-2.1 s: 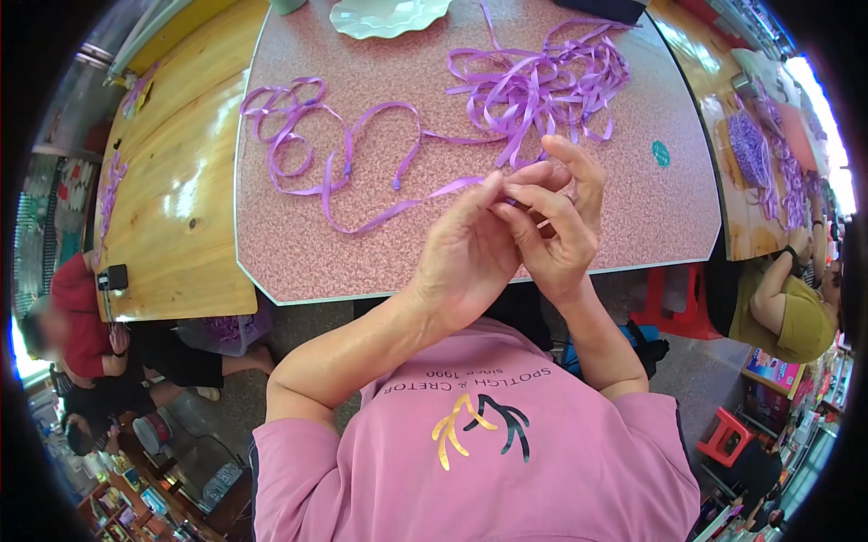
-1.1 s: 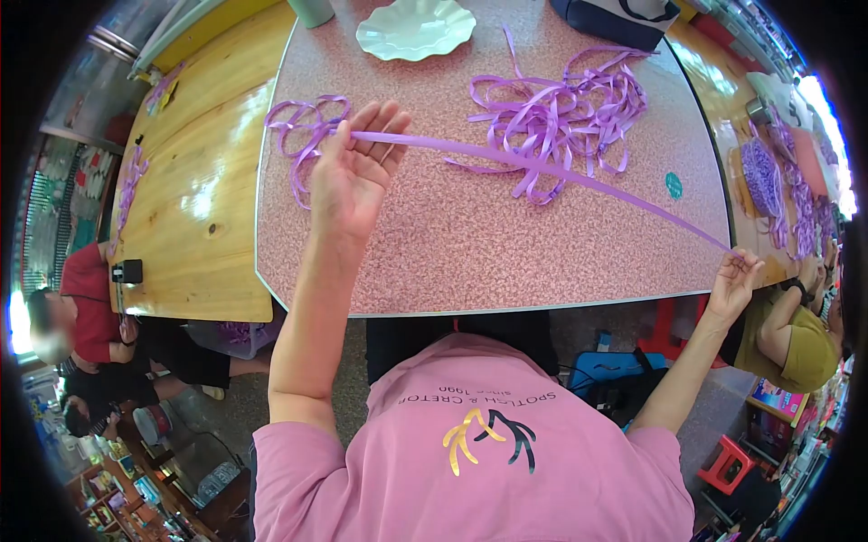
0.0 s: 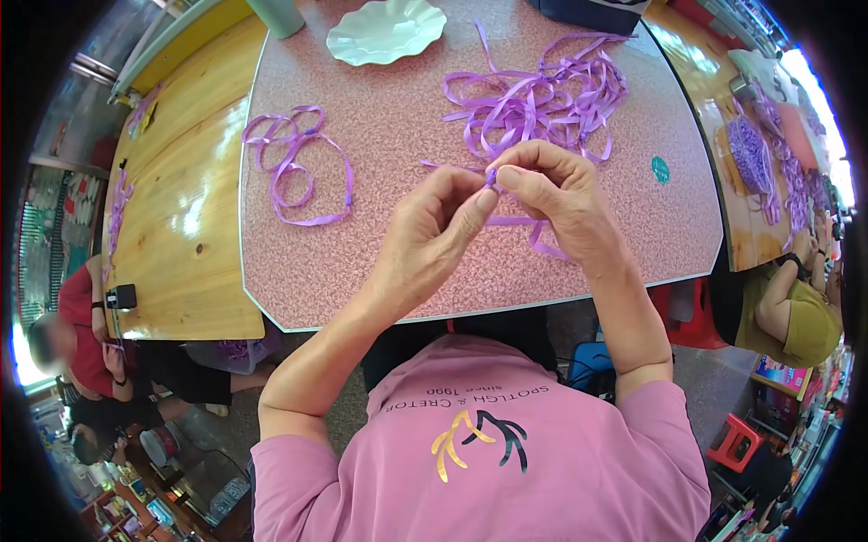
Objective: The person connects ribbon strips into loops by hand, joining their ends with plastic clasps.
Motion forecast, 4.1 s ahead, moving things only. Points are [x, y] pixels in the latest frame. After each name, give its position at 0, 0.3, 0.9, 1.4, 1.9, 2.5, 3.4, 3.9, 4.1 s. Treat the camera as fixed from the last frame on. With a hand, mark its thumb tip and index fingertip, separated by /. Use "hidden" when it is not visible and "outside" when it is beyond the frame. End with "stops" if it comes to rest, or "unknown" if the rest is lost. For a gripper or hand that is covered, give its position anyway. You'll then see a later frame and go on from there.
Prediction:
purple ribbon strip with clasp: [529, 225] [525, 223] [533, 223] [533, 213] [532, 201] [522, 200] [493, 204] [489, 202] [485, 203]
left hand: [492, 196]/[493, 204] [485, 189]/[487, 184] [489, 199]/[490, 193] [487, 176]/[488, 170] [481, 159]/[478, 157] [481, 169]/[476, 159] [475, 171]/[471, 166] stops
right hand: [506, 175]/[495, 173] [504, 184]/[494, 176] [512, 185]/[499, 177] [507, 169]/[490, 154] stops

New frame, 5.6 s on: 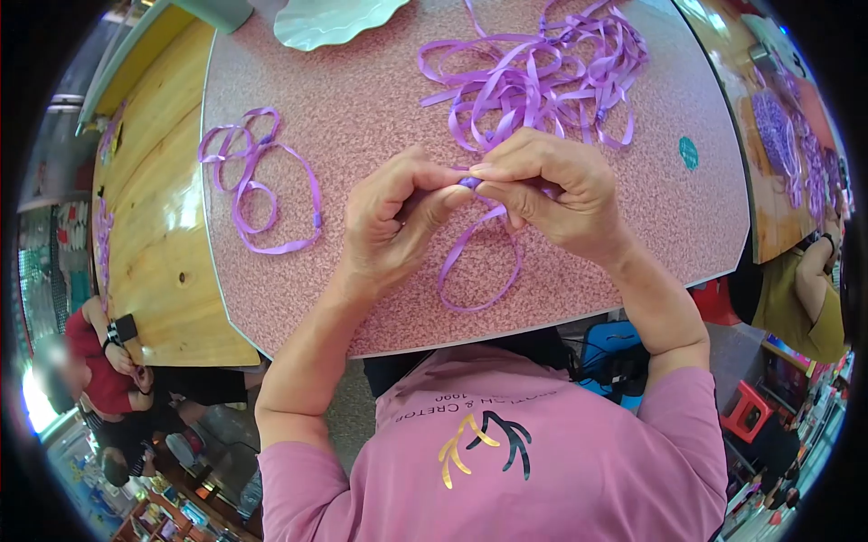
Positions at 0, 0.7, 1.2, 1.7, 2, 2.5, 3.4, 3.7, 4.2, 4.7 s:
purple ribbon strip with clasp: [481, 224] [480, 218] [476, 221] [472, 217] [471, 217] [469, 214] [499, 247] [502, 244] [505, 252] [490, 250]
left hand: [466, 195]/[457, 184] [447, 176]/[457, 176] [462, 185]/[465, 178] [469, 189]/[463, 175] [465, 195]/[459, 181] [465, 189]/[464, 169] [462, 185]/[465, 180] [475, 202]/[468, 189] [469, 200]/[477, 216] [437, 163]/[453, 219]
right hand: [492, 187]/[482, 171] [488, 177]/[476, 163] [491, 177]/[479, 165] [487, 179]/[486, 166] [486, 183]/[488, 171] [486, 183]/[487, 167] [478, 199]/[483, 180] [482, 205]/[484, 183] [489, 217]/[478, 202] [482, 180]/[468, 175]

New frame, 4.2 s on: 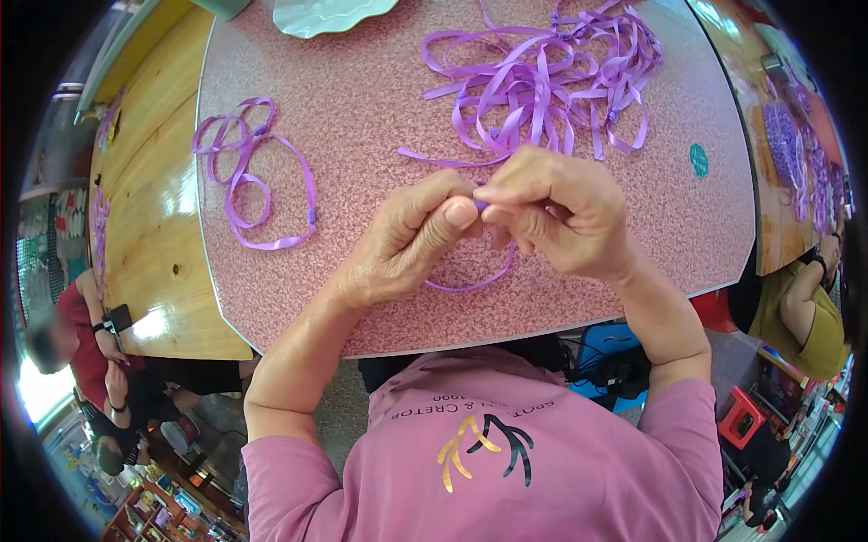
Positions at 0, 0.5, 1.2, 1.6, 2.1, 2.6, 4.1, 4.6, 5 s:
purple ribbon strip with clasp: [507, 263] [498, 257] [494, 234] [486, 242] [488, 232] [482, 230] [487, 228] [483, 225] [472, 222]
left hand: [472, 206]/[479, 221] [438, 164]/[454, 224] [440, 159]/[438, 219] [439, 163]/[438, 217] [445, 164]/[480, 201] [438, 163]/[464, 206] [458, 189]/[475, 201] [431, 167]/[477, 202] [450, 186]/[463, 192]
right hand: [493, 224]/[481, 208] [487, 184]/[472, 177] [483, 184]/[471, 177] [473, 181]/[469, 168] [483, 168]/[481, 162] [484, 175]/[471, 168] [475, 199]/[473, 187] [482, 193]/[478, 174] [482, 199]/[481, 172]

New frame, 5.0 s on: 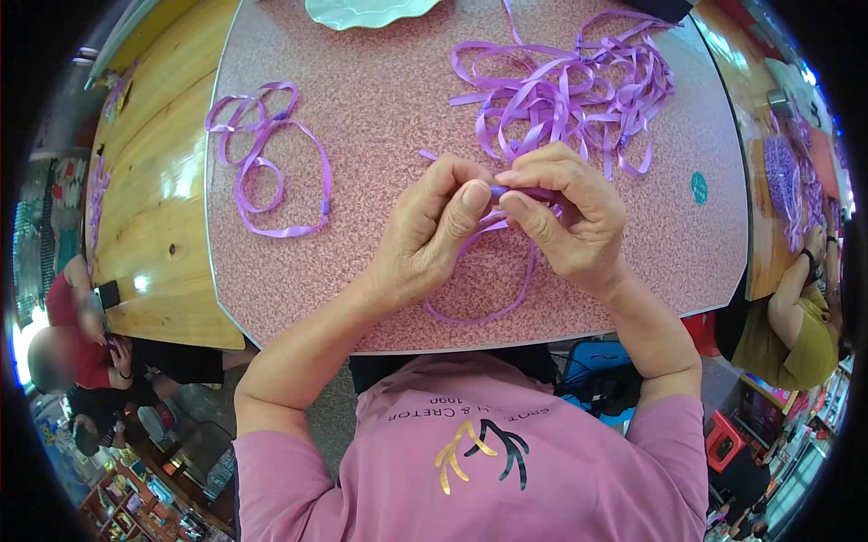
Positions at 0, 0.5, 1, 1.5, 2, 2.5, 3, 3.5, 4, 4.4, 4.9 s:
purple ribbon strip with clasp: [488, 228] [373, 157] [283, 148] stops
purple ribbon strip with clasp: hidden hidden [513, 175] [529, 203] [537, 169] [547, 168] [532, 177] [572, 183] [565, 224] [551, 240] [526, 256]
left hand: [480, 189]/[487, 197] [155, 152]/[187, 121] [292, 149]/[275, 133] [472, 204]/[486, 188] [486, 138]/[512, 107] [427, 22]/outside [512, 136]/[485, 176] [468, 208]/[466, 234] [443, 271]/[425, 268] [448, 275]/[431, 277] [395, 283]/[394, 299]
right hand: [508, 205]/[509, 179] [530, 163]/[503, 131] [566, 137]/[539, 119] [505, 202]/[505, 149] [529, 167]/[539, 155] [543, 152]/[540, 154] [520, 174]/[526, 165] [489, 238]/[498, 220] [466, 290]/[466, 278] [464, 299]/[468, 293] [421, 309]/[423, 295]

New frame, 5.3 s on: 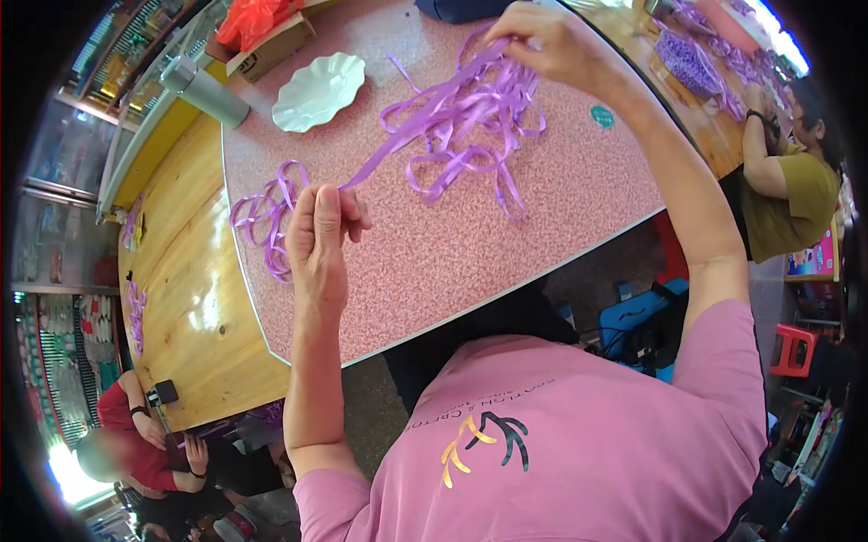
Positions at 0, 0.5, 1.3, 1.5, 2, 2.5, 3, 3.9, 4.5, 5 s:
purple ribbon strip with clasp: [414, 125] [465, 164] [449, 174] [450, 173] [451, 171] [451, 170] [440, 168] [434, 180] [431, 185] [428, 178]
left hand: [325, 190]/[350, 206] [428, 222]/[423, 231] [403, 236]/[414, 261] [405, 232]/[415, 253] [394, 224]/[416, 253] [419, 237]/[419, 249] [419, 242]/[414, 238] [406, 244]/[406, 235] [412, 233]/[398, 226] [391, 212]/[409, 213]
right hand: [499, 40]/[484, 31] [456, 230]/[432, 190] [426, 254]/[422, 245] [430, 252]/[427, 240] [434, 249]/[430, 237] [434, 247]/[425, 228] [436, 211]/[426, 205] [413, 218]/[412, 221] [415, 218]/[410, 226] [427, 228]/[423, 221]

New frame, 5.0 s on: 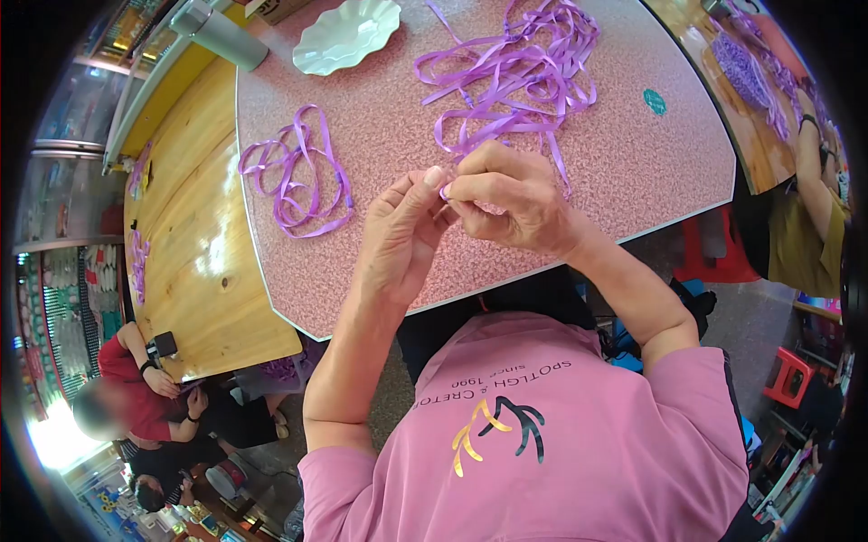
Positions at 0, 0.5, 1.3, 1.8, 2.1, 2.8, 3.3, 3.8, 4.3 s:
left hand: [425, 172]/[445, 174] [447, 201]/[450, 190] [443, 188]/[437, 179] [447, 181]/[439, 177] [449, 179]/[444, 176] [458, 179]/[454, 168] [452, 182]/[442, 171] [451, 181]/[438, 174] [454, 189]/[444, 181]
right hand: [464, 194]/[462, 187] [462, 200]/[465, 189] [453, 174]/[453, 178] [460, 174]/[463, 170] [463, 180]/[467, 171] [471, 162]/[463, 170] [466, 175]/[456, 169] [464, 180]/[460, 174] [464, 186]/[461, 183]

